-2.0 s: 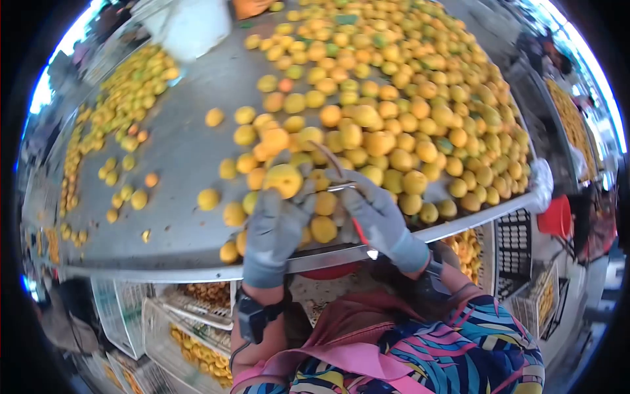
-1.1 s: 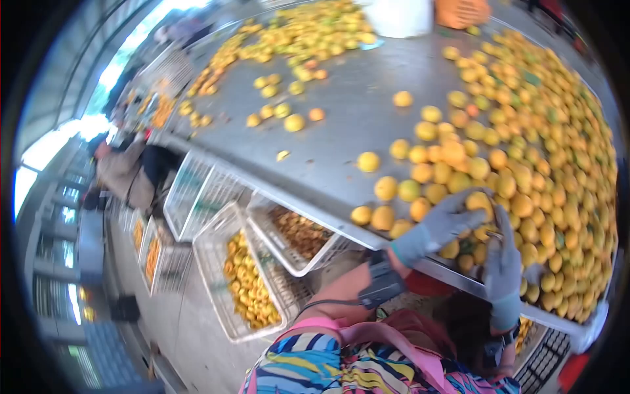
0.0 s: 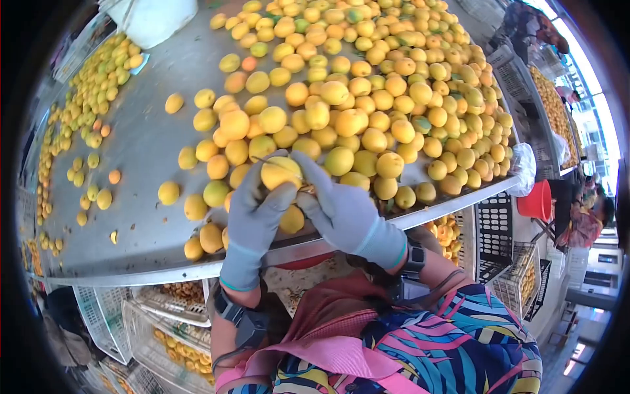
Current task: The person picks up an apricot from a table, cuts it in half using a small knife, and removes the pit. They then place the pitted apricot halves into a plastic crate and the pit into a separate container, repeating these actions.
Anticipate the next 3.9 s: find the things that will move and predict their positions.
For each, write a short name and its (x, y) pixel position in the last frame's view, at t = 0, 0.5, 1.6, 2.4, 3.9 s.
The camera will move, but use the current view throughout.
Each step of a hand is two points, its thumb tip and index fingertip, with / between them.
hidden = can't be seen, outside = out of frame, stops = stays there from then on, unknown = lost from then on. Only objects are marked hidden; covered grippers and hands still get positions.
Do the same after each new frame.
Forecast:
curved knife with red handle: (300, 183) (302, 183) (297, 185) (294, 192) (294, 206)
yellow apricot: (282, 174) (278, 174) (272, 177) (265, 185) (265, 198)
left hand: (287, 187)/(281, 159) (289, 184)/(280, 154) (277, 188)/(275, 165) (275, 194)/(262, 161) (291, 202)/(272, 182)
right hand: (302, 203)/(303, 154) (303, 204)/(303, 152) (297, 204)/(295, 152) (294, 210)/(287, 158) (293, 225)/(281, 167)

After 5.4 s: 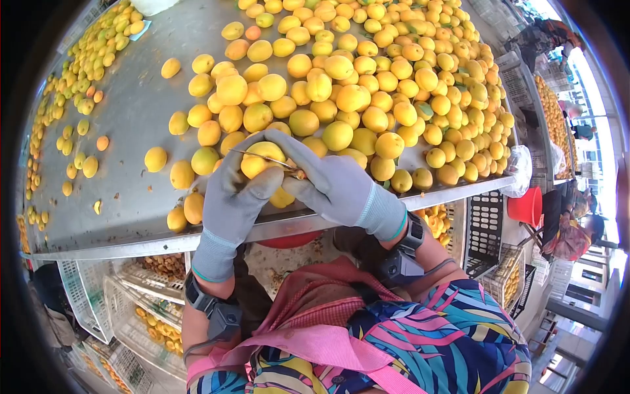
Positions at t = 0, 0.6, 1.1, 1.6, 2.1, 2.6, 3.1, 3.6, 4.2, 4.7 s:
curved knife with red handle: (290, 169) (284, 166) (296, 185) (293, 198) (309, 209) (308, 180) (315, 174) (367, 115) (306, 155) (370, 126)
yellow apricot: (263, 161) (257, 154) (267, 166) (286, 186) (285, 205) (280, 174) (251, 158) (260, 168) (251, 154) (272, 159)
apricot half: hidden hidden hidden hidden (305, 194) (300, 165) (300, 158) hidden hidden hidden
left hand: (278, 168)/(270, 136) (270, 160)/(258, 129) (288, 169)/(278, 146) (310, 197)/(304, 163) (293, 219)/(285, 181) (289, 183)/(278, 160) (272, 164)/(250, 128) (276, 173)/(263, 144) (264, 156)/(252, 135) (291, 164)/(273, 142)
right hand: (287, 190)/(282, 129) (280, 187)/(280, 126) (280, 199)/(270, 133) (287, 216)/(271, 161) (293, 235)/(270, 188) (289, 201)/(278, 149) (294, 182)/(292, 140) (345, 115)/(386, 68) (301, 151)/(312, 127) (373, 105)/(357, 97)

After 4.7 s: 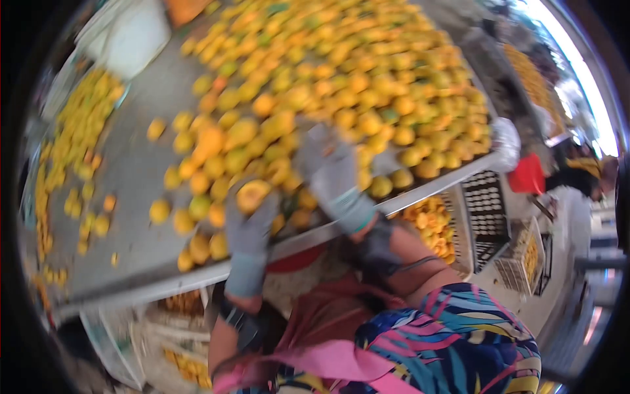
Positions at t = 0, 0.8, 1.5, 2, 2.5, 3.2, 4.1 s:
curved knife with red handle: (325, 148) (330, 138) (259, 177) (256, 206) (356, 114) (280, 165) (283, 164)
yellow apricot: (253, 195) (279, 205) hidden hidden (292, 189) (265, 174) (254, 180)
left hand: (269, 195)/(251, 180) (304, 202)/(281, 190) (306, 221)/(293, 198) (258, 234)/(253, 220) (294, 205)/(292, 184) (262, 180)/(259, 158) (245, 177)/(246, 160)
right hand: (323, 129)/(308, 125) (290, 136)/(274, 154) (237, 203)/(237, 189) (242, 233)/(241, 217) (333, 104)/(322, 116) (269, 178)/(273, 150) (282, 181)/(275, 157)

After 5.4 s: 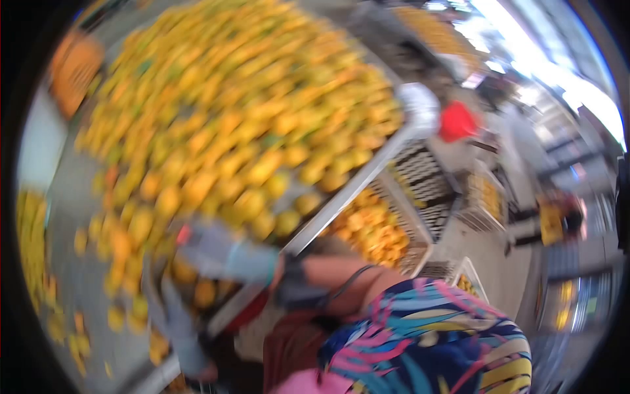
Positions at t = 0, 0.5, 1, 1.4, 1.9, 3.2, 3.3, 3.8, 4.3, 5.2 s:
curved knife with red handle: (184, 234) (181, 225) (181, 226) (176, 245) (173, 291) (173, 277) (168, 279) (162, 280) (173, 262) (173, 276)
yellow apricot: hidden (155, 308) (156, 303) (160, 303) (151, 293) (160, 280) (153, 285) (156, 277) (159, 267) (151, 287)
left hand: (170, 280)/(152, 260) (166, 318)/(163, 309) (196, 318)/(173, 302) (159, 308)/(156, 288) (142, 314)/(146, 269) (174, 302)/(154, 286) (167, 301)/(146, 287) (186, 282)/(182, 263) (167, 273)/(162, 251) (143, 304)/(145, 266)
right hand: (186, 233)/(181, 236) (173, 241)/(170, 229) (173, 241)/(171, 233) (170, 253)/(164, 247) (178, 309)/(164, 268) (172, 292)/(160, 258) (174, 295)/(161, 261) (180, 300)/(172, 274) (173, 276)/(164, 237) (173, 287)/(161, 257)

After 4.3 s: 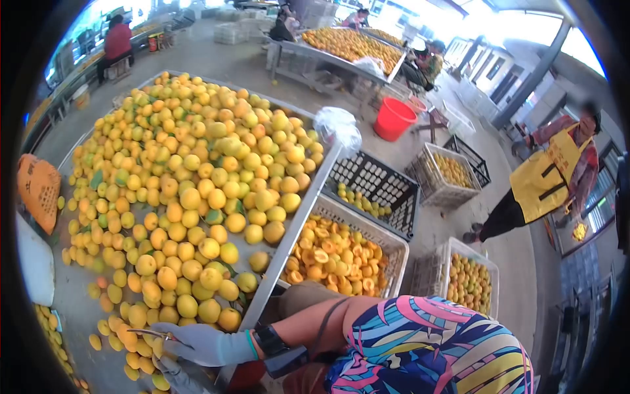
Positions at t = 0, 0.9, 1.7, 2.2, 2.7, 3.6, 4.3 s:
curved knife with red handle: (165, 337) (167, 347) (172, 356) stops
yellow apricot: (159, 345) (156, 360) (159, 357) (157, 360) (157, 366) (160, 368) (156, 361)
left hand: (166, 348)/(158, 332) (153, 373)/(147, 345) (155, 371)/(153, 343) (162, 369)/(146, 346) (166, 372)/(151, 351) (167, 374)/(149, 352) (156, 370)/(149, 349)
right hand: (167, 347)/(153, 320) (168, 354)/(155, 336) (180, 368)/(157, 337) (182, 366)/(156, 337) (183, 369)/(151, 342) (184, 368)/(153, 344) (180, 369)/(151, 339)

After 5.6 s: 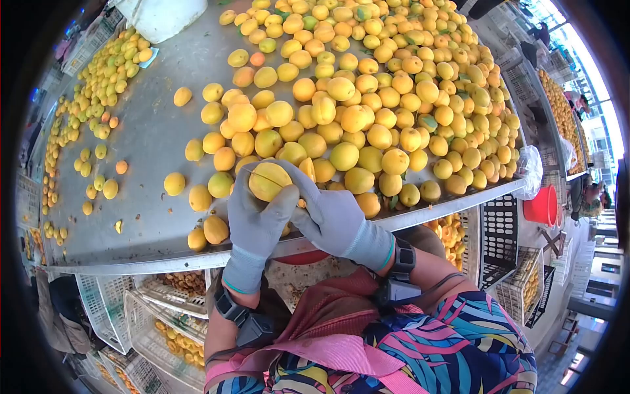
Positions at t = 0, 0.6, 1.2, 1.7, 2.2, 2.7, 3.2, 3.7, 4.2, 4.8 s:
curved knife with red handle: (293, 198) (310, 219) (311, 219) (307, 215) (335, 191) (369, 169) (369, 159) (371, 150) (364, 126) (366, 132)
yellow apricot: (270, 181) (292, 207) (293, 210) (291, 203) (243, 181) (285, 186) (306, 202) (313, 202) (312, 203) (312, 211)
apricot half: hidden hidden (301, 204) (297, 198) (325, 173) (323, 155) hidden hidden hidden hidden
left hand: (290, 186)/(272, 166) (315, 218)/(305, 186) (305, 226)/(301, 188) (298, 214)/(293, 181) (252, 185)/(252, 170) (303, 193)/(292, 164) (330, 207)/(319, 192) (339, 211)/(325, 190) (336, 212)/(327, 198) (331, 224)/(334, 203)
right hand: (291, 214)/(290, 157) (297, 241)/(276, 182) (297, 241)/(278, 194) (296, 229)/(279, 186) (311, 207)/(301, 163) (354, 130)/(363, 90) (324, 162)/(324, 144) (324, 149)/(320, 139) (337, 122)/(321, 150) (370, 110)/(349, 139)

